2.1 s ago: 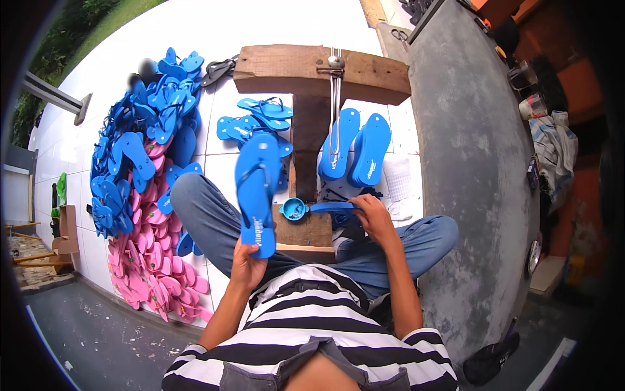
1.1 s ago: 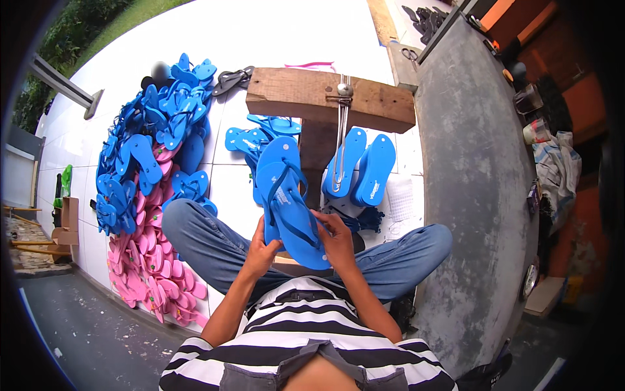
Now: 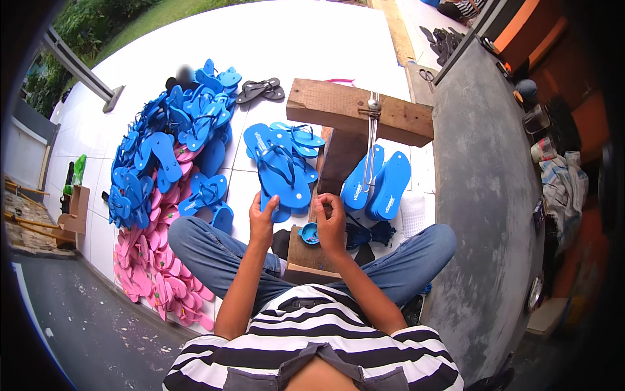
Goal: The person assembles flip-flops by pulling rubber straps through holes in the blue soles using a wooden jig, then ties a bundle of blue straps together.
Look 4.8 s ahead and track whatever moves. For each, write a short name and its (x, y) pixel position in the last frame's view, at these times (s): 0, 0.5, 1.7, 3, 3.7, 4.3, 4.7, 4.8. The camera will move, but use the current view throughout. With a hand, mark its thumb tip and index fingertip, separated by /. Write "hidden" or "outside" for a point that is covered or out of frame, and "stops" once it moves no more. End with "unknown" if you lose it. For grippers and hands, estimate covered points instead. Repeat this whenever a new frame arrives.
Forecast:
blue flip-flop with strap: (270, 174) (289, 168) stops
blue flip-flop sole: (363, 176) (363, 176) (364, 176) (356, 203) (368, 189) (363, 133) stops
left hand: (279, 197)/(274, 188) (322, 199)/(317, 191) (340, 205)/(340, 198) (341, 224)/(347, 207) (359, 196)/(357, 157) (358, 127)/(359, 82) (342, 183)/(369, 172) (342, 207)/(371, 208)
right hand: (316, 201)/(319, 202) (384, 225)/(389, 226) (359, 196)/(376, 189) (360, 224)/(378, 205) (366, 206)/(375, 182) (381, 147)/(392, 168) (388, 180)/(409, 172) (385, 189)/(411, 183)

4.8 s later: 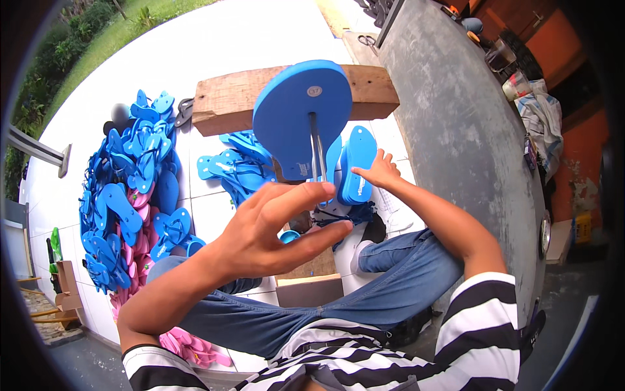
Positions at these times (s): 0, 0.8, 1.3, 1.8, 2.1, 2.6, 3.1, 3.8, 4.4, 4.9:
blue flip-flop sole: (359, 164) (351, 231) (329, 205) (330, 193) (320, 131) (319, 147) (313, 137) stops
blue rubber strap: hidden hidden hidden hidden hidden hidden hidden (352, 214) (338, 240) (329, 246)
blue rubber strap: hidden hidden hidden hidden hidden hidden hidden hidden (335, 247) (323, 255)
left hand: (305, 220)/(340, 216) (326, 266)/(318, 208) (309, 242)/(311, 219) (307, 225)/(298, 194) (294, 160)/(264, 133) (294, 121)/(265, 71) (294, 140)/(249, 93) (314, 241)/(318, 233) (337, 251)/(339, 232) (322, 255)/(314, 244)
right hand: (353, 172)/(380, 157) (317, 260)/(334, 219) (341, 230)/(350, 210) (339, 225)/(352, 185) (339, 159)/(369, 103) (328, 127)/(355, 73) (340, 134)/(372, 92) (340, 218)/(341, 214) (348, 230)/(350, 224) (334, 249)/(331, 241)

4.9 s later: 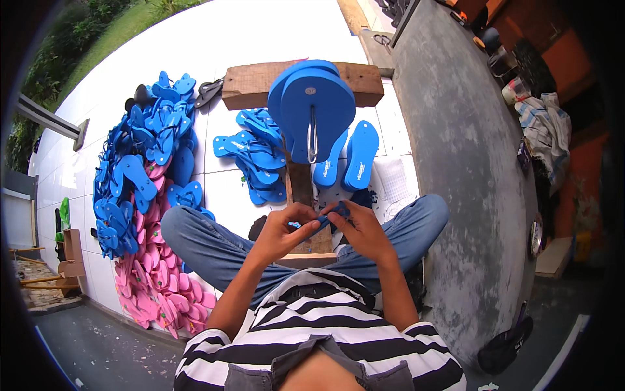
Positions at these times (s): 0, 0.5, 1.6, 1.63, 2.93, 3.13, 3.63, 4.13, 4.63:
blue flip-flop sole: (316, 113) (316, 113) (316, 113) (316, 113) (316, 113) (316, 113) (316, 113) (316, 117) (321, 128)
blue rubber strap: (325, 217) (339, 253) (331, 235) (330, 235) (307, 209) (326, 199) (327, 183) (389, 201) (354, 242)
blue rubber strap: (318, 223) (296, 271) (311, 250) (312, 251) (307, 255) stops
left hand: (318, 225)/(313, 215) (308, 240)/(317, 241) (316, 223)/(328, 225) (321, 227)/(331, 226) (319, 209)/(313, 188) (330, 217)/(324, 192) (282, 120)/(272, 91) (293, 107)/(307, 75) (308, 118)/(298, 94)
right hand: (329, 220)/(328, 213) (336, 234)/(330, 249) (345, 174)/(312, 194) (340, 175)/(304, 190) (305, 191)/(305, 175) (325, 180)/(326, 167) (319, 172)/(323, 161) (330, 166)/(330, 160) (339, 127)/(351, 93)

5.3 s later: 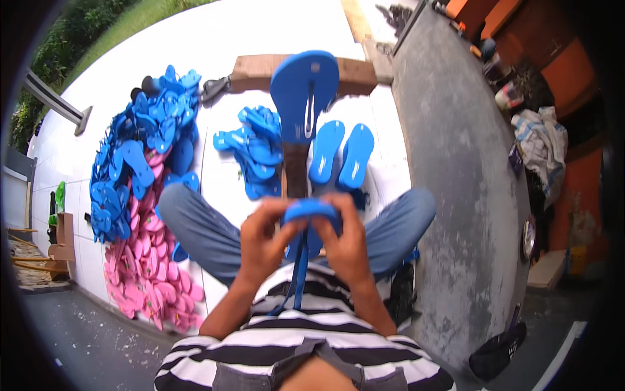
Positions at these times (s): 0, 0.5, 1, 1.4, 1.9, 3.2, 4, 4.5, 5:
blue flip-flop sole: (311, 217) (300, 181) (350, 160) (316, 164) (331, 113) (317, 95) (317, 95) (319, 97) (323, 110)
blue rubber strap: (300, 266) (315, 242) (317, 214) (326, 216) (317, 164) (317, 174) (306, 175) (316, 169) (301, 174)
left hand: (301, 222)/(295, 207) (294, 189)/(288, 169) (274, 188)/(273, 158) (298, 173)/(298, 154) (302, 121)/(288, 114) (318, 184)/(323, 183) (282, 72)/(279, 52) (317, 83)/(306, 68) (312, 98)/(321, 90)
right hand: (310, 223)/(322, 204) (305, 188)/(290, 211) (364, 165)/(350, 147) (311, 173)/(326, 151) (315, 130)/(359, 95) (316, 183)/(306, 170) (303, 143)/(305, 153) (308, 120)/(310, 131) (312, 121)/(331, 67)

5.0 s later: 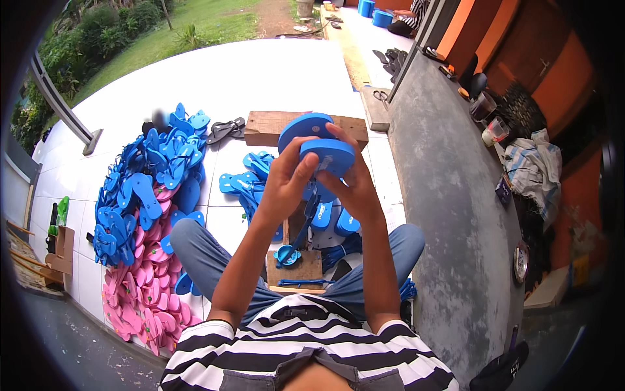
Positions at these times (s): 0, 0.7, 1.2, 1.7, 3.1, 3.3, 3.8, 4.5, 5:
blue flip-flop sole: (325, 163) (326, 264) (306, 258) (296, 226) (302, 153) stops
blue rubber strap: (306, 217) (318, 277) (299, 260) (290, 259) (286, 211) (290, 200) (304, 208) (301, 190) (305, 186)
left hand: (316, 155)/(324, 146) (322, 246)/(321, 246) (300, 237)/(292, 234) (287, 214)/(283, 204) (280, 200)/(282, 200) (303, 237)/(306, 234) (323, 232)/(322, 229) (314, 128)/(310, 108) (312, 131)/(304, 117)
right hand: (315, 173)/(332, 126) (320, 251)/(329, 228) (298, 260)/(306, 255) (302, 251)/(308, 248) (262, 237)/(275, 234) (271, 266)/(273, 260) (325, 213)/(327, 206) (321, 187)/(312, 194) (319, 164)/(312, 173)

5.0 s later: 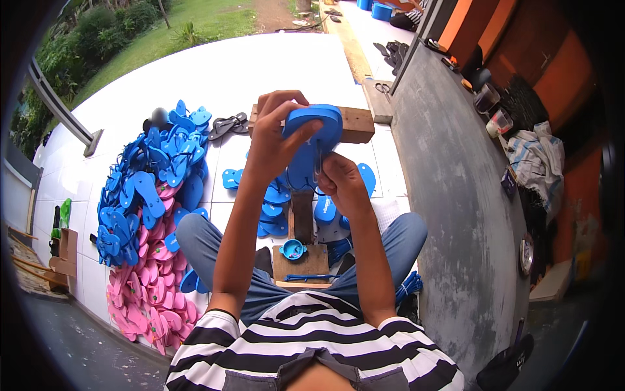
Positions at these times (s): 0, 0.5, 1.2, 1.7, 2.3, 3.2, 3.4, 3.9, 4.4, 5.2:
blue flip-flop sole: (324, 132) (324, 132) (324, 132) (324, 132) (324, 132) (324, 132) (324, 132) (324, 132) (324, 132) (309, 134)
blue flip-flop sole: (311, 147) (309, 159) (301, 260) (297, 281) (293, 265) (345, 245) stops
blue rubber strap: (312, 183) (320, 200) (306, 297) (302, 289) (299, 282) (347, 238) (347, 238) (347, 238) hidden hidden
blue rubber strap: (309, 278) (309, 278) hidden hidden hidden (299, 284) (298, 282) (320, 266) (330, 230) (344, 208)
left hand: (318, 127)/(309, 112) (321, 141)/(311, 135) (311, 261)/(294, 242) (306, 315)/(300, 303) (296, 264)/(292, 253) (320, 290)/(323, 281) (320, 290)/(325, 280) (326, 255)/(323, 252) (323, 238)/(324, 236) (324, 131)/(319, 109)
right hand: (325, 160)/(318, 169) (355, 154)/(327, 130) (312, 267)/(315, 248) (310, 280)/(305, 262) (305, 270)/(304, 257) (353, 227)/(353, 220) (367, 217)/(366, 213) (355, 224)/(355, 218) (331, 208)/(325, 199) (326, 198)/(329, 188)

